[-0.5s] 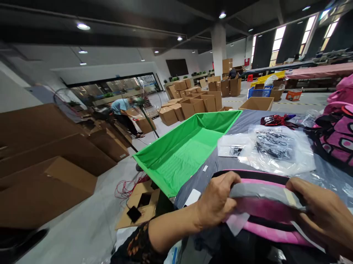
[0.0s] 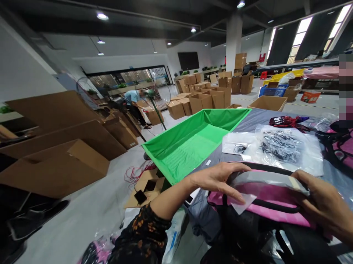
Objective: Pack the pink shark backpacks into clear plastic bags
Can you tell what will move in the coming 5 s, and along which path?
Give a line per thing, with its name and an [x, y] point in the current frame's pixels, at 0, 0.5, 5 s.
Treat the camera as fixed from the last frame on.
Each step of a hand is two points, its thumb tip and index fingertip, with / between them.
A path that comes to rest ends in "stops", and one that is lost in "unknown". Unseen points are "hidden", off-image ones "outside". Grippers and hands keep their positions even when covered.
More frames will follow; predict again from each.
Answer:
pink and black backpack: [262, 220] [272, 229] [265, 225]
translucent white wrapping sheet: [266, 183] [273, 194] [267, 207]
left hand: [247, 205]/[255, 177] [254, 204]/[254, 179] [251, 192]/[243, 191]
right hand: [287, 186]/[292, 191] [295, 203]/[297, 205] [282, 193]/[303, 211]

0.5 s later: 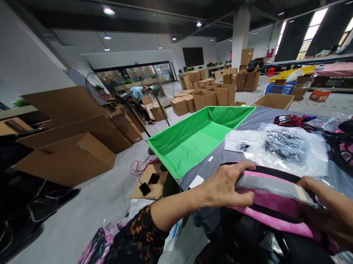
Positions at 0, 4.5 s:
pink and black backpack: [270, 220] [263, 214]
translucent white wrapping sheet: [273, 188] [266, 198]
left hand: [253, 196]/[255, 173] [251, 184]/[243, 183]
right hand: [295, 198]/[296, 199] [282, 186]/[302, 204]

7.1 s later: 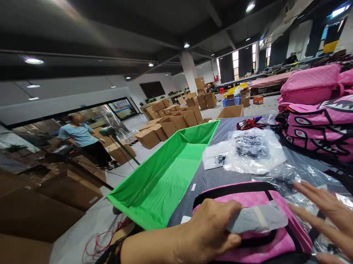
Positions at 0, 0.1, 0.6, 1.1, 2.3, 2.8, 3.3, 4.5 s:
pink and black backpack: [256, 229] [257, 228] [233, 222] [230, 233] hidden hidden [269, 232] [252, 246]
translucent white wrapping sheet: [256, 219] [261, 215] [234, 200] [232, 210] hidden hidden [231, 192] [238, 203]
left hand: [236, 238]/[241, 218] [241, 230]/[245, 213] [220, 217]/[229, 194] [242, 174]/[248, 204] unknown

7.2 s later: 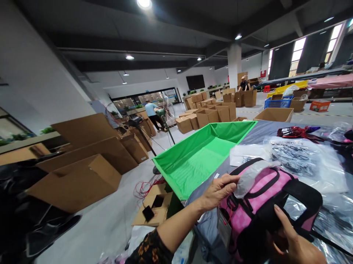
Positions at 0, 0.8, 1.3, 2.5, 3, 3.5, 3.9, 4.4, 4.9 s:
pink and black backpack: [265, 213] [248, 189] [249, 183] [253, 188] [259, 185] [252, 182] [249, 180] stops
translucent white wrapping sheet: [253, 175] [237, 161] [251, 162] stops
translucent white wrapping sheet: hidden hidden outside outside outside [287, 254] [273, 222] [273, 219] [272, 217]
left hand: [240, 186]/[244, 178] [242, 176]/[223, 161] [249, 196]/[243, 175] outside [255, 216]/[248, 209] [249, 198]/[246, 195] [258, 227]/[262, 221] [245, 190]/[238, 187] [241, 182]/[240, 184]
right hand: [271, 230]/[268, 213] outside outside outside unknown

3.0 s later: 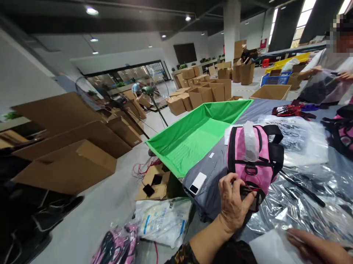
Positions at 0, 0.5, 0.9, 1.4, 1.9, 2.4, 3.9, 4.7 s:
translucent white wrapping sheet: [287, 249] [272, 214] [262, 192] [262, 190] [262, 188] [265, 187] [252, 186] [254, 187]
left hand: [249, 190]/[242, 185] [248, 178]/[242, 174] [252, 201]/[255, 195] [240, 168]/[234, 166] [237, 161]/[236, 163] [237, 156]/[238, 163] [236, 168]/[236, 171] [242, 171]/[242, 166]

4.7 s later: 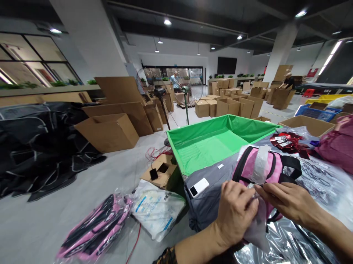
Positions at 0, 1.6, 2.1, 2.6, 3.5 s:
pink and black backpack: [264, 180] hidden hidden [277, 202] [266, 189]
translucent white wrapping sheet: [257, 220] hidden hidden [237, 202] [262, 217]

